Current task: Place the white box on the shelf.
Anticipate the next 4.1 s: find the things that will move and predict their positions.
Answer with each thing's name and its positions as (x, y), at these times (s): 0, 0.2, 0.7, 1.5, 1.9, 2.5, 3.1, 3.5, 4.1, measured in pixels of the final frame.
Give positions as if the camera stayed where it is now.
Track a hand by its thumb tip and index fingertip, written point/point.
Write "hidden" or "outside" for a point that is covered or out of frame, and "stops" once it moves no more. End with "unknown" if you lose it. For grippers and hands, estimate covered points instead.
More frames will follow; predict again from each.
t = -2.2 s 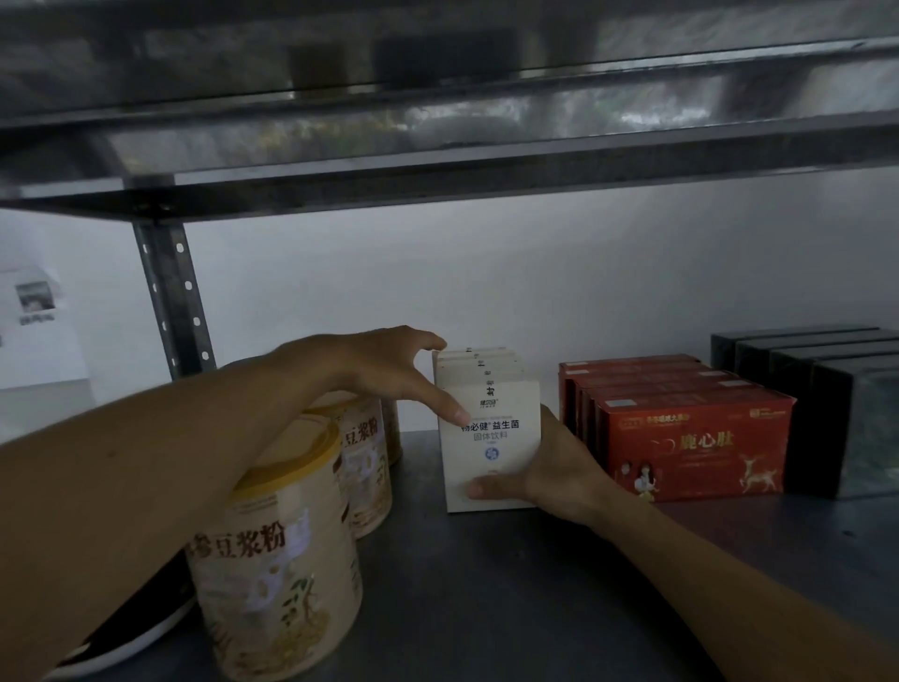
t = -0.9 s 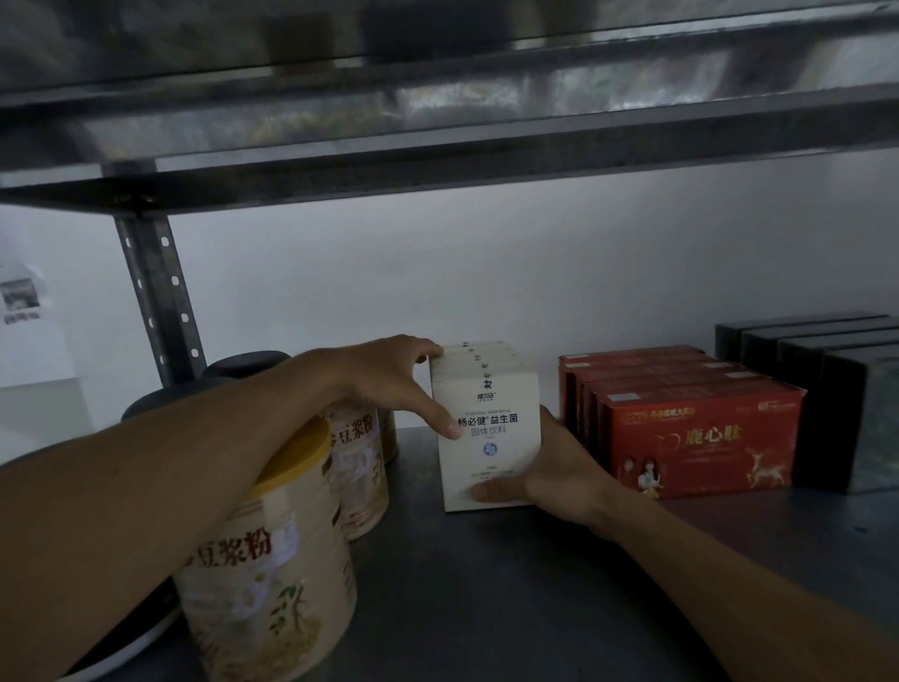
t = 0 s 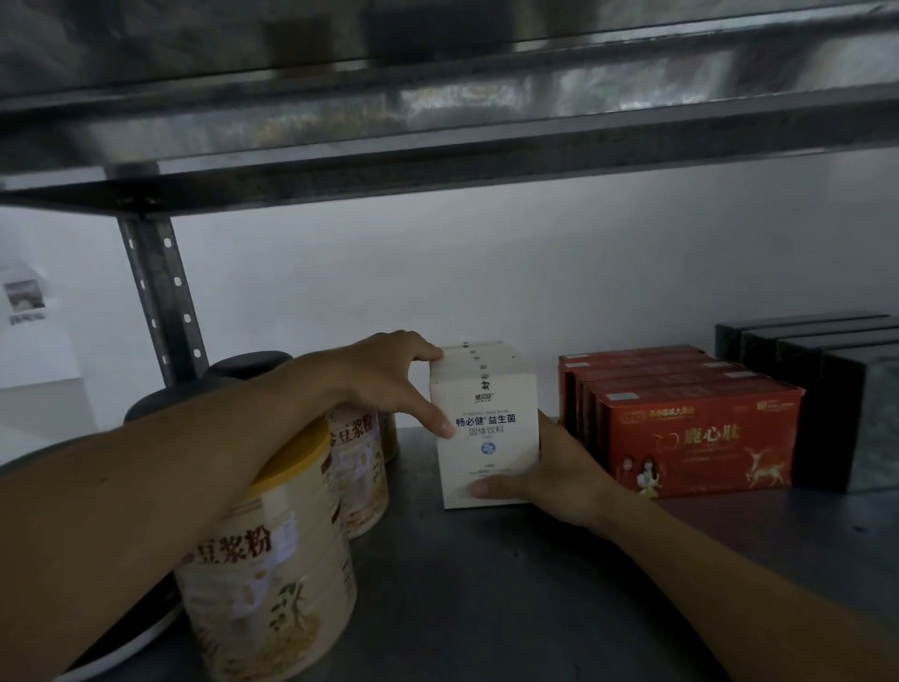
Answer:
left hand: (455, 424)/(444, 343) (453, 425)/(444, 344) (463, 390)/(445, 334) (476, 346)/(468, 348) (481, 331)/(479, 344) (477, 351)/(463, 351) (480, 350)/(466, 343) (479, 327)/(428, 377) (481, 356)/(443, 390)

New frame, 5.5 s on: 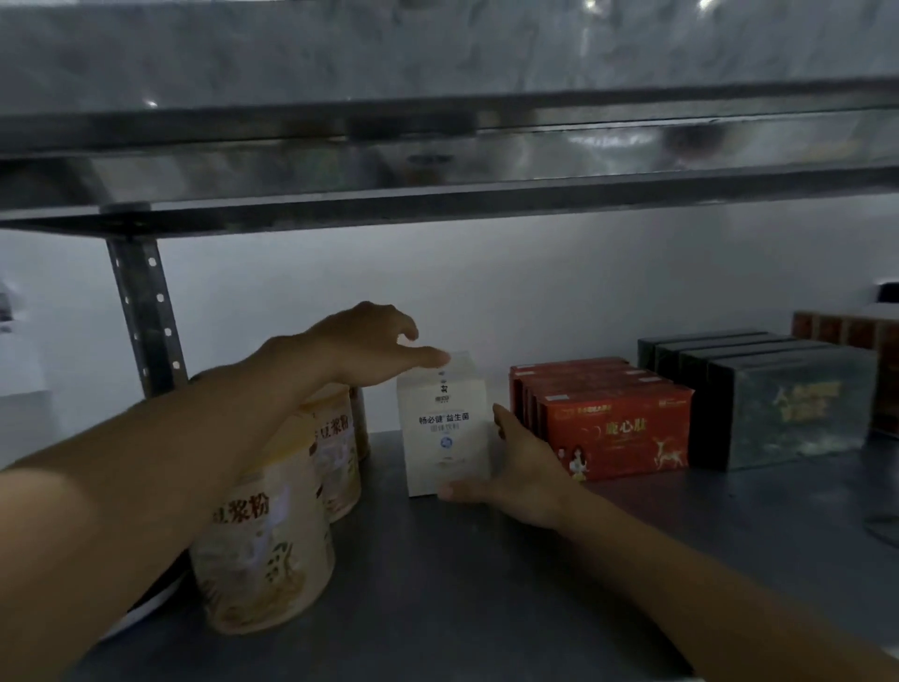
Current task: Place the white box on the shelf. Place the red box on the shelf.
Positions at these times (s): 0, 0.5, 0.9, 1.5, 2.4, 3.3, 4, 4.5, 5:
left hand: (450, 354)/(418, 330) (532, 402)/(491, 354) (598, 432)/(530, 417) (625, 408)/(527, 395) (618, 434)/(566, 390) (618, 432)/(568, 393) (618, 434)/(564, 391) (604, 437)/(561, 390) (671, 465)/(607, 402)
right hand: (442, 492)/(476, 408) (584, 537)/(595, 420) (697, 457)/(697, 428) (657, 384)/(651, 387) (647, 381)/(625, 380) (637, 388)/(622, 381) (640, 387)/(630, 378) (663, 427)/(673, 403) (781, 457)/(808, 399)

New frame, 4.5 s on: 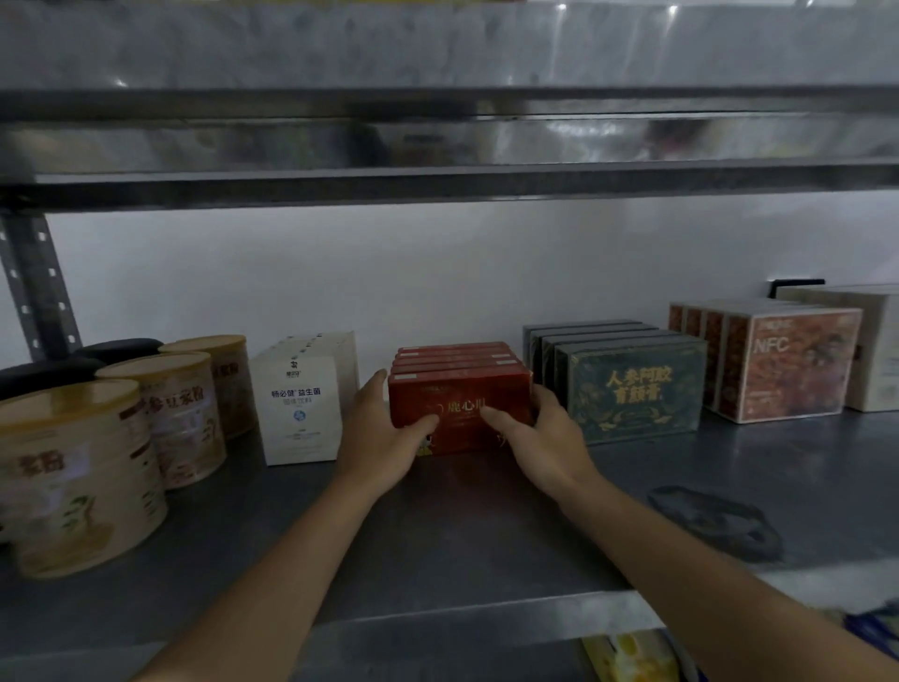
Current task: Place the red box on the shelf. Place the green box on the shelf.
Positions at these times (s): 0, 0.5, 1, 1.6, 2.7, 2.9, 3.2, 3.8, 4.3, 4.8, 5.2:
red box with deer picture: (462, 412) (443, 416) stops
dark green box with gold lettering: (638, 391) (638, 391) (638, 391) (628, 394) (611, 399) (610, 400) (607, 401) (614, 400) (622, 398) (622, 399) (613, 399)
left hand: (436, 411)/(406, 368) (478, 435)/(437, 379) (633, 410)/(577, 359) (657, 382)/(562, 343) (629, 318)/(542, 305) (639, 321)/(539, 313) (648, 327)/(546, 323) (659, 331)/(552, 326) (658, 334)/(555, 326) (659, 333)/(560, 329) (627, 325)/(563, 316)
right hand: (486, 402)/(511, 382) (554, 427)/(605, 379) (690, 397)/(712, 352) (705, 327)/(696, 321) (637, 335)/(632, 304) (640, 339)/(628, 308) (640, 342)/(631, 320) (649, 342)/(632, 315) (654, 341)/(656, 330) (655, 340)/(657, 331) (656, 337)/(643, 314)

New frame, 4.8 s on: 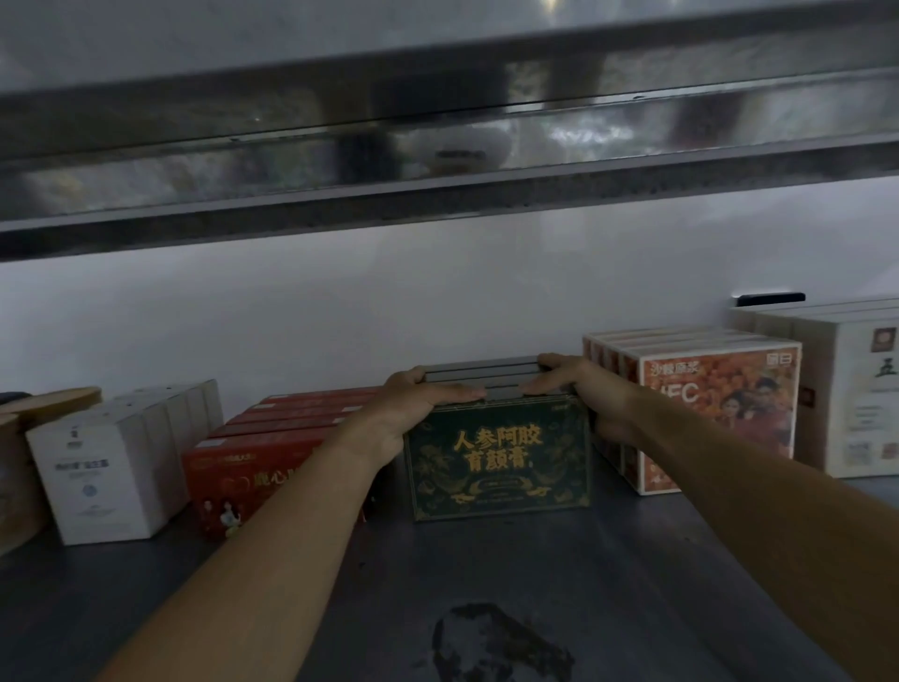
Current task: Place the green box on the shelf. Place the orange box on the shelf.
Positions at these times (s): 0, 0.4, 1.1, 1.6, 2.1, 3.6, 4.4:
orange NFC box: (716, 418) (716, 418) (716, 418) (716, 418) (725, 421) (698, 418) (713, 419)
left hand: (494, 387)/(435, 371) (478, 373)/(432, 357) (485, 421)/(455, 375) (647, 457)/(605, 387) (752, 416)/(670, 343) (685, 439)/(627, 374) (769, 411)/(714, 339)
right hand: (519, 390)/(524, 378) (522, 386)/(531, 352) (557, 460)/(568, 389) (724, 485)/(736, 401) (731, 406)/(781, 309) (754, 398)/(728, 367) (871, 416)/(875, 374)

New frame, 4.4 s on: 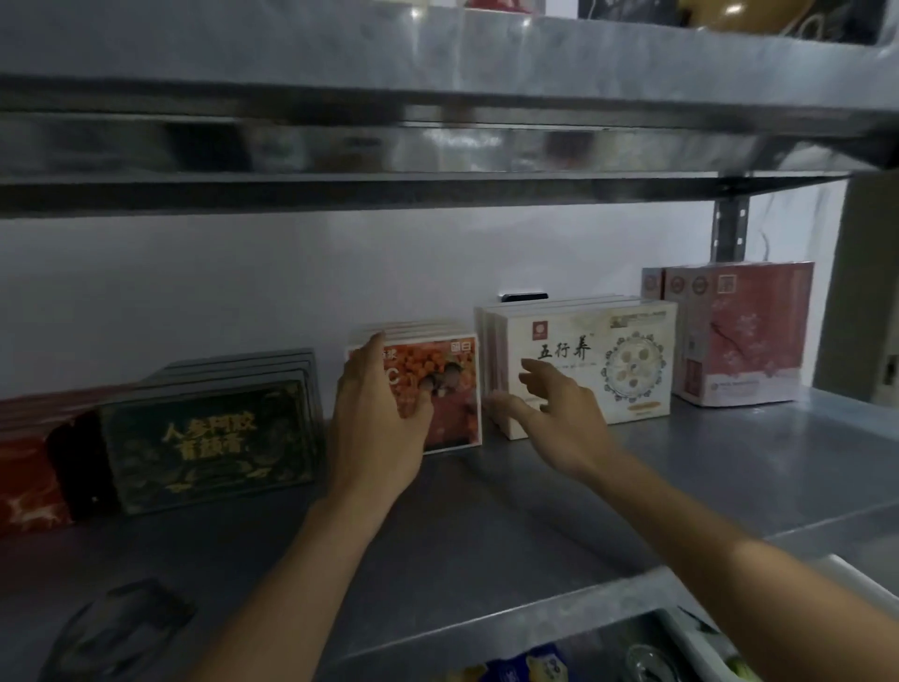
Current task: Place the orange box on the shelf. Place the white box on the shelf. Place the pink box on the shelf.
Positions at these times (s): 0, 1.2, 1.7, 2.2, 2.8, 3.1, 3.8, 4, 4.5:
left hand: (422, 388)/(386, 331) (583, 395)/(518, 348) (566, 400)/(517, 354) (566, 401)/(517, 355) (557, 383)/(520, 349) (595, 353)/(539, 322) (743, 341)/(685, 318) (763, 329)/(702, 311) (771, 358)/(704, 326)
right hand: (492, 389)/(521, 357) (664, 341)/(647, 337) (647, 352)/(630, 347) (644, 356)/(631, 349) (654, 361)/(650, 344) (707, 367)/(702, 339) (848, 338)/(849, 320) (835, 322)/(840, 313) (805, 301)/(768, 308)

